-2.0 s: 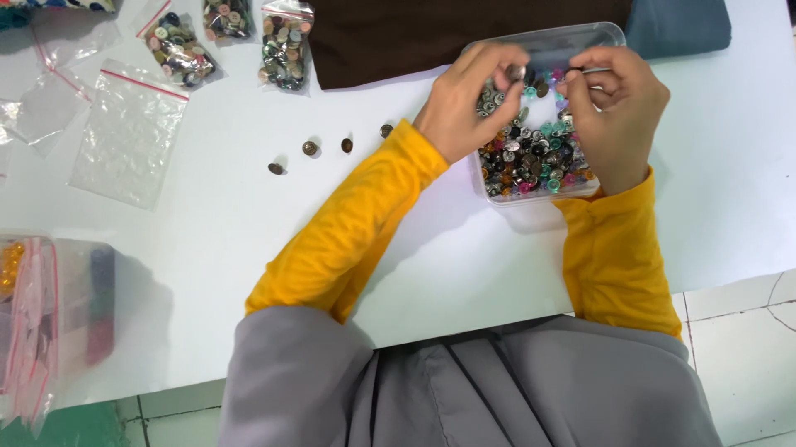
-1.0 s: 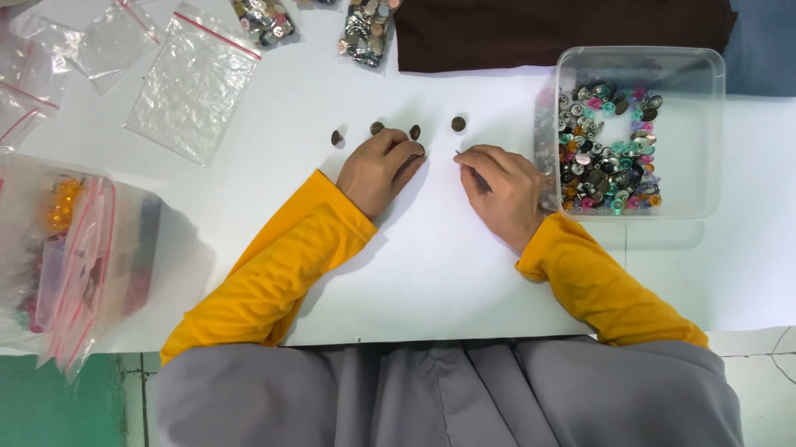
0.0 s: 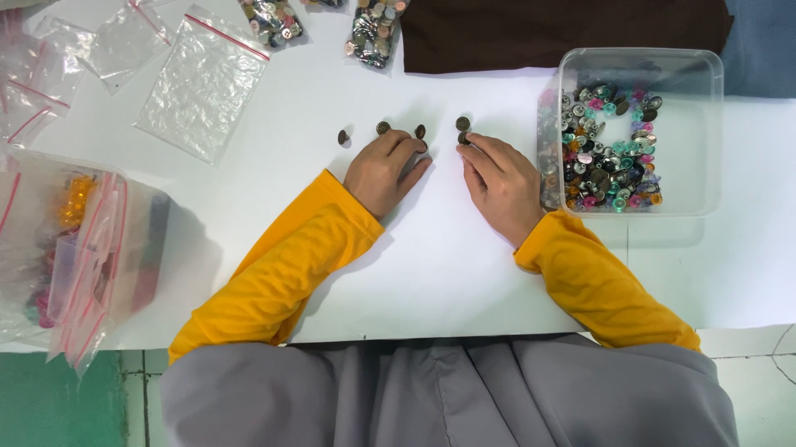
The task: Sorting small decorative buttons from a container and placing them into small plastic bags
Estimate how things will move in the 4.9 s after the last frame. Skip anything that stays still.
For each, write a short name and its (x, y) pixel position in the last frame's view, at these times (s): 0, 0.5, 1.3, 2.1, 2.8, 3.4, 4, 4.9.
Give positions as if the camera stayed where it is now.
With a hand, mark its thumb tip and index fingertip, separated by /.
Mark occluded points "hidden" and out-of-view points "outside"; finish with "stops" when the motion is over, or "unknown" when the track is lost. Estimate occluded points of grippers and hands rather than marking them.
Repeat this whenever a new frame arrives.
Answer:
left hand: (426, 160)/(421, 149) (473, 192)/(476, 173) (567, 135)/(561, 129) (562, 143)/(569, 149) (589, 150)/(590, 156) (590, 153)/(595, 156) (613, 162)/(629, 131) (350, 162)/(341, 159)
right hand: (466, 155)/(460, 147) (477, 217)/(467, 212) (610, 182)/(623, 124) (610, 157)/(612, 152) (624, 152)/(624, 147) (627, 147)/(626, 140) (655, 135)/(646, 128) (420, 187)/(414, 188)

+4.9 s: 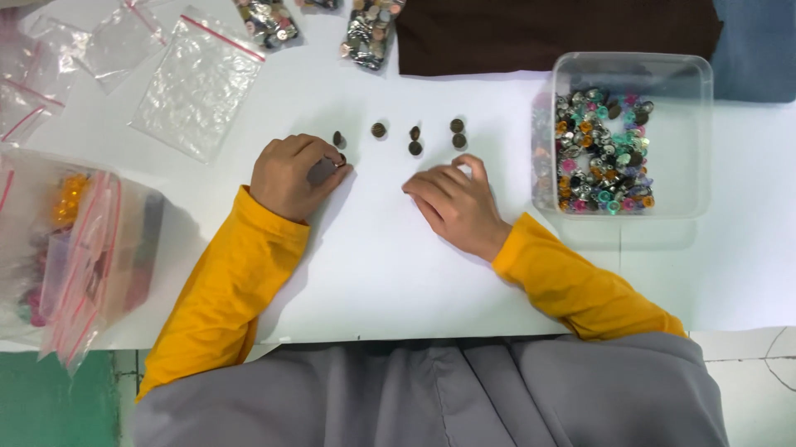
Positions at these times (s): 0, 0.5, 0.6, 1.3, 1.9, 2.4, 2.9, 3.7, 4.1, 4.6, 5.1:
round bronze button: (407, 189) (379, 150) (380, 150) (388, 143) stops
left hand: (343, 163)/(335, 160) (339, 159)/(337, 156) (338, 159)/(337, 155) (419, 188)/(423, 173) (575, 186)/(572, 128) (574, 129)/(597, 100) (572, 162)/(570, 137) (579, 120)/(592, 110) (575, 123)/(595, 108) (590, 132)/(610, 99) (611, 118)/(626, 112)
right hand: (412, 188)/(407, 189) (380, 147)/(375, 139) (379, 146)/(376, 139) (462, 201)/(460, 184) (583, 206)/(595, 120) (630, 126)/(628, 108) (585, 176)/(602, 127) (595, 152)/(585, 129) (595, 161)/(592, 153) (616, 121)/(632, 103) (649, 105)/(643, 98)

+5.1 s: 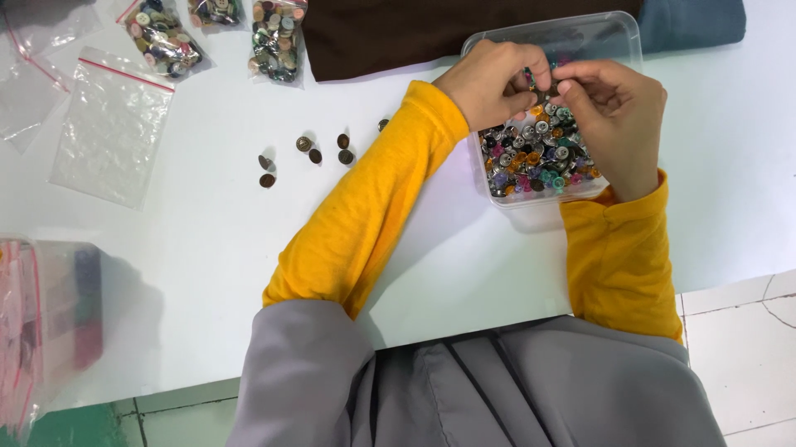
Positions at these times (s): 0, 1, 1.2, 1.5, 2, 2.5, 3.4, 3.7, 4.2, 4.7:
round bronze button: hidden hidden hidden hidden hidden (544, 88) (206, 172) (197, 186) (200, 187) (180, 193)
round bronze button: hidden hidden hidden hidden hidden (571, 82) (315, 222) (200, 204) (189, 188) (178, 194)
left hand: (532, 97)/(545, 90) (526, 116)/(529, 92) (502, 94)/(519, 91) (514, 133)/(530, 114) (520, 107)/(534, 105) (541, 102)/(549, 87) (218, 175)/(212, 164) (219, 189)/(205, 167) (219, 189)/(205, 178) (158, 172)/(147, 161)
right hand: (562, 80)/(555, 73) (573, 114)/(551, 107) (572, 117)/(551, 111) (569, 116)/(550, 110) (565, 110)/(547, 102) (563, 92)/(566, 67) (325, 221)/(314, 213) (215, 202)/(211, 198) (199, 181)/(204, 178) (193, 179)/(191, 182)

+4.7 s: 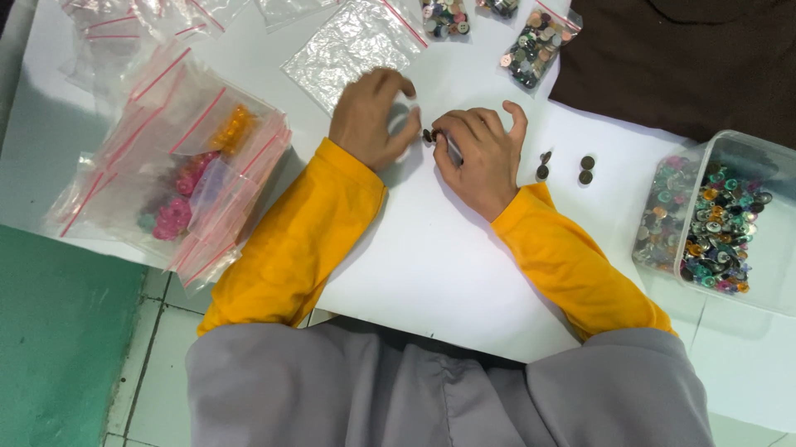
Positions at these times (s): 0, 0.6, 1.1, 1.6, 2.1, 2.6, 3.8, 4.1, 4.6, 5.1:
small clear zip bag: hidden hidden (439, 63) (425, 78) (435, 68) (407, 102) (424, 119) (431, 131) (426, 122) (414, 98)
left hand: (415, 109)/(411, 95) (318, 23)/(304, 9) (401, 88)/(403, 83) (398, 80)/(386, 88) (415, 89)/(386, 55) (449, 126)/(427, 62) (443, 131)/(437, 90) (448, 138)/(451, 103) (446, 146)/(441, 93) (435, 109)/(434, 81)
right hand: (443, 130)/(437, 131) (388, 107)/(390, 89) (437, 85)/(449, 23) (450, 82)/(451, 90) (463, 76)/(475, 86) (427, 106)/(436, 112) (437, 111)/(443, 110) (438, 125)/(444, 123) (430, 106)/(438, 99) (457, 82)/(454, 69)

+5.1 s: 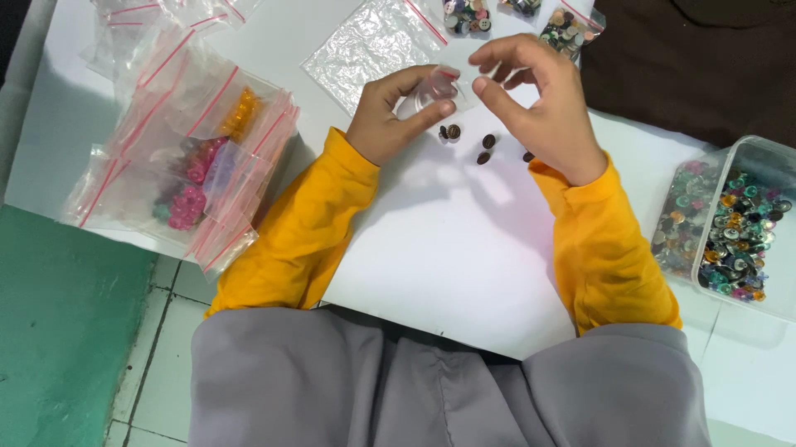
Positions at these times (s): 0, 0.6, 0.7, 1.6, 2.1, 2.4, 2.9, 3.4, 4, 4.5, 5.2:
small clear zip bag: (433, 94) (419, 86) (404, 88) (438, 147) (421, 113) (427, 118) (498, 157) (478, 113) (494, 161) (492, 159) (489, 129)
round bronze button: hidden hidden hidden hidden hidden hidden hidden hidden (545, 143) (539, 152) (455, 240)
left hand: (453, 106)/(453, 78) (428, 80)/(440, 54) (412, 60)/(434, 51) (441, 123)/(482, 143) (403, 55)/(459, 73) (416, 66)/(467, 83) (508, 126)/(539, 147) (463, 62)/(513, 74) (506, 136)/(528, 161) (502, 129)/(532, 146) (482, 83)/(523, 94)
right hand: (478, 80)/(475, 65) (475, 116)/(469, 86) (458, 145)/(444, 108) (472, 117)/(462, 112) (477, 168)/(467, 135) (481, 170)/(474, 164) (542, 142)/(525, 132) (529, 154)/(513, 142) (532, 150)/(532, 132) (550, 142)/(537, 138) (514, 205)/(509, 182)

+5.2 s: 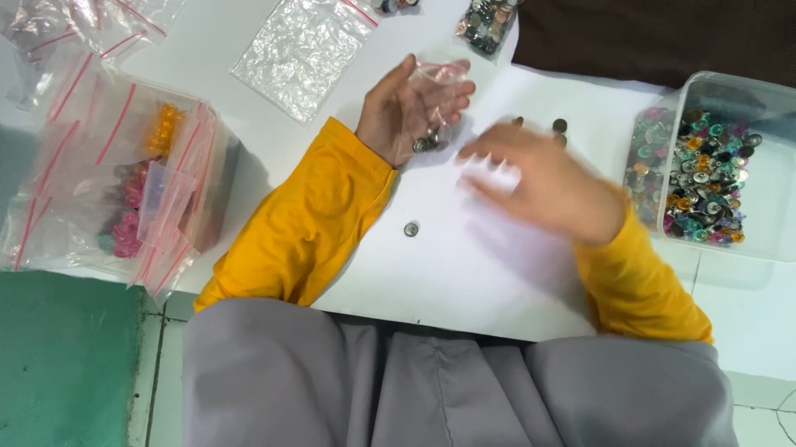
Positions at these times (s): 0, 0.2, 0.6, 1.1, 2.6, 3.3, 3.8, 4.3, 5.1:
small clear zip bag: (433, 108) (429, 104) (442, 128) (431, 111) (466, 114) (490, 160) (481, 131) (506, 93) (485, 132)
round bronze button: (410, 228) (431, 205) (498, 126) hidden hidden hidden hidden hidden hidden
left hand: (413, 61)/(463, 66) (405, 52)/(459, 60) (435, 91)/(480, 97) (411, 62)/(462, 73) (448, 61)/(500, 75) (493, 134)/(524, 138) (452, 79)/(514, 84) (485, 115)/(484, 111) (489, 135)/(477, 127)
right hand: (464, 183)/(457, 161) (411, 244)/(397, 219) (505, 125)/(503, 111) (537, 112)/(515, 92) (551, 135)/(547, 143) (528, 130)/(521, 126) (483, 145)/(480, 137) (503, 125)/(504, 112) (499, 130)/(501, 120)

